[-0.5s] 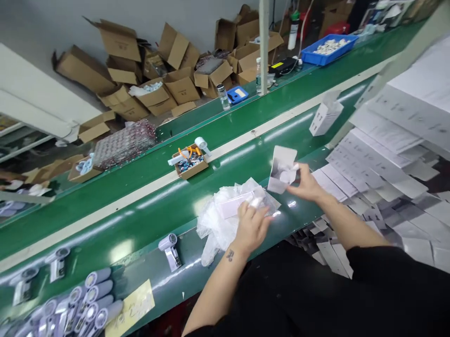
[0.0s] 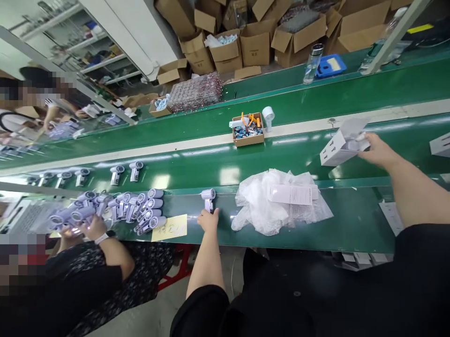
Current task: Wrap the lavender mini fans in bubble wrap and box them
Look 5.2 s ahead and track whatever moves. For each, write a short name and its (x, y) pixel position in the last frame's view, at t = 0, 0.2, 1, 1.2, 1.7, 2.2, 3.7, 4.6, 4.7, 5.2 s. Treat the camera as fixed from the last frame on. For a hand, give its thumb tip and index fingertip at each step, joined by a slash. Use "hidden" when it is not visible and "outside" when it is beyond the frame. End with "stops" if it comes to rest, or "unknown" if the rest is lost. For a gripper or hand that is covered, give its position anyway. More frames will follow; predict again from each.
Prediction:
white product box: (349, 155) (344, 147) (376, 148) stops
lavender mini fan: (209, 200) (209, 200) (263, 234) (258, 239) (254, 238) (254, 239) (271, 279) (277, 267) (282, 267) (294, 261)
bubble wrap bag: hidden hidden (232, 221) (221, 213) (221, 220) (233, 225) (248, 242) (263, 242) (266, 242) (274, 239)
left hand: (216, 208)/(209, 210) (217, 207)/(213, 211) (218, 211)/(217, 214) (206, 201)/(204, 202) (228, 235)/(228, 237) (233, 236)/(234, 232) (250, 244)/(255, 242) (260, 260)/(260, 258) (262, 257)/(260, 256) (276, 258)/(273, 260)

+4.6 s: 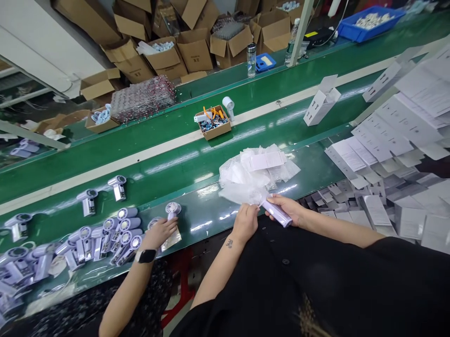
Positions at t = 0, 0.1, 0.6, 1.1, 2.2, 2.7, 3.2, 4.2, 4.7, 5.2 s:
lavender mini fan: (274, 211) (277, 210) (284, 204) (294, 209) (303, 169) (325, 152) (337, 163) hidden hidden hidden
bubble wrap bag: (257, 199) (260, 199) (265, 197) (275, 196) (301, 168) (323, 152) (335, 162) hidden hidden hidden
white product box: hidden hidden hidden hidden (322, 177) (299, 166) (303, 170) (301, 120) (312, 111) (312, 111)
lavender mini fan: (173, 213) (173, 213) (173, 213) (173, 213) hidden hidden hidden (182, 208) (234, 193) (257, 199)
left hand: (260, 213)/(260, 213) (261, 211)/(259, 211) (272, 209)/(269, 212) (290, 205)/(288, 208) (294, 156)/(287, 156) (326, 159)/(321, 154) (334, 175)/(333, 169) (195, 209)/(183, 217) (237, 202)/(240, 205) (225, 180)/(221, 184)
right hand: (267, 200)/(269, 199) (270, 199)/(271, 199) (279, 196)/(273, 198) (293, 200)/(294, 198) (350, 170)/(355, 174) (319, 173)/(329, 162) (326, 174)/(339, 160) (306, 108)/(305, 102) (246, 191)/(245, 193) (263, 200)/(258, 196)

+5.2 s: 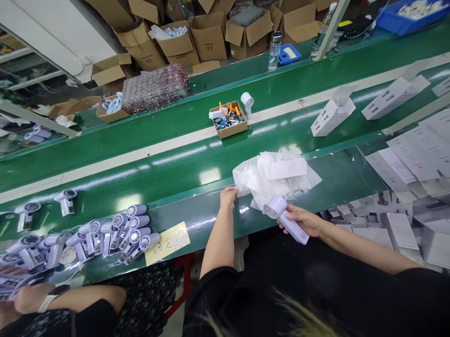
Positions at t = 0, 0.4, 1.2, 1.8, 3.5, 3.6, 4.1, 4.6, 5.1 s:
lavender mini fan: (286, 219) (268, 222) (282, 217) (294, 225) (365, 185) (363, 183) (371, 149) (395, 155) (386, 167)
bubble wrap bag: (243, 188) (251, 203) (251, 207) (271, 208) (362, 183) (360, 180) (366, 147) (400, 150) (392, 167)
white product box: hidden hidden hidden hidden outside outside (412, 147) (403, 165) (392, 159)
left hand: (241, 186)/(236, 190) (257, 216)/(252, 207) (258, 216)/(254, 209) (273, 227)/(275, 223) (359, 175)/(352, 175) (352, 169)/(346, 170) (363, 143)/(349, 140) (388, 156)/(385, 152) (383, 174)/(380, 166)
right hand: (287, 216)/(279, 210) (272, 224)/(257, 207) (282, 218)/(272, 207) (289, 223)/(285, 212) outside outside (368, 172)/(380, 158) (362, 178)/(375, 166) (362, 180)/(370, 167)

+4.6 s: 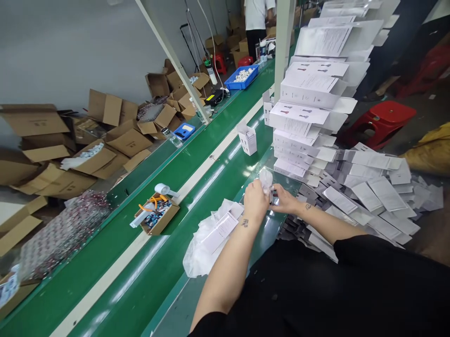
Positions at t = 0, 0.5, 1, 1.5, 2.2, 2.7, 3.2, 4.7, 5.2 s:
lavender mini fan: (265, 185) (273, 190) (247, 171) hidden hidden hidden hidden hidden hidden
bubble wrap bag: (265, 181) (275, 188) (247, 171) hidden hidden hidden hidden hidden hidden
white product box: (270, 194) (266, 185) (236, 164) (224, 162) (219, 173) stops
bunch of bubble wrap bags: (204, 246) (204, 246) (204, 246) (217, 253) (217, 254) (213, 265) (213, 262) (217, 309) (222, 307)
left hand: (262, 189)/(259, 186) (274, 198)/(270, 191) (255, 209)/(256, 206) (222, 278)/(231, 282) (222, 278)/(225, 275) (206, 308)/(205, 308) (202, 315)/(194, 312) outside outside/(194, 336)
right hand: (269, 206)/(269, 191) (273, 204)/(270, 191) (254, 177)/(248, 167) (238, 156)/(233, 151) (232, 260)/(236, 255) (223, 276)/(222, 273) (228, 271)/(228, 262) (227, 325)/(225, 319) (191, 325)/(193, 308)

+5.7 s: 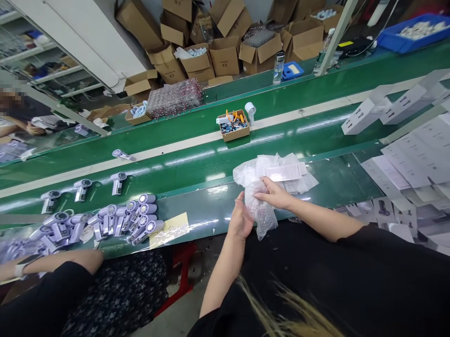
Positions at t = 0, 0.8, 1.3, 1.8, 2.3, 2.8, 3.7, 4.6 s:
bunch of bubble wrap bags: (260, 206) (261, 194) (256, 198) (249, 196) (263, 201) (248, 188) (260, 172) (268, 182)
flat folded white carton: (285, 172) (285, 172) (285, 172) (285, 172) (285, 172) (285, 168) (293, 169) (299, 173)
left hand: (249, 201)/(250, 193) (242, 186)/(238, 187) (248, 195)/(245, 192) (242, 199)/(241, 198) (260, 212)/(258, 210) (242, 189)/(231, 178) (275, 177)/(271, 172) (269, 186)/(266, 186)
right hand: (255, 197)/(255, 186) (268, 198)/(270, 196) (263, 199)/(266, 198) (250, 183)/(242, 175) (266, 190)/(258, 182) (291, 178)/(288, 161) (299, 177)/(294, 163) (273, 165)/(272, 168)

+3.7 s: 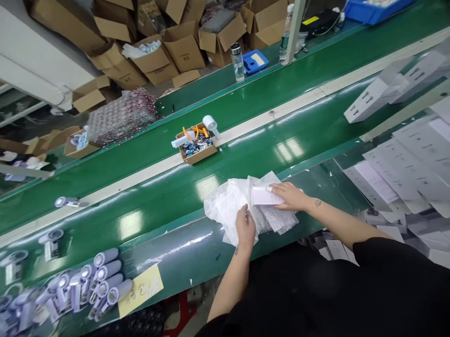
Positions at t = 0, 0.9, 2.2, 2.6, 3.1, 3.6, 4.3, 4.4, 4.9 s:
bunch of bubble wrap bags: (231, 208) (231, 241) (227, 234) (235, 231) (222, 256) (225, 263) (217, 271) (219, 271) (238, 234)
left hand: (248, 211)/(244, 203) (237, 240)/(235, 235) (201, 216)/(206, 221) (208, 206)/(205, 205) (204, 256)/(198, 249) (184, 285)/(182, 279) (201, 286)/(204, 274) (201, 281)/(198, 283) (226, 185)/(225, 188)
right hand: (275, 206)/(268, 189) (229, 228)/(232, 226) (231, 218)/(235, 216) (228, 243)/(230, 241) (226, 229)/(222, 221) (227, 226)/(223, 219) (216, 278)/(210, 279) (222, 278)/(220, 267) (241, 250)/(241, 234)

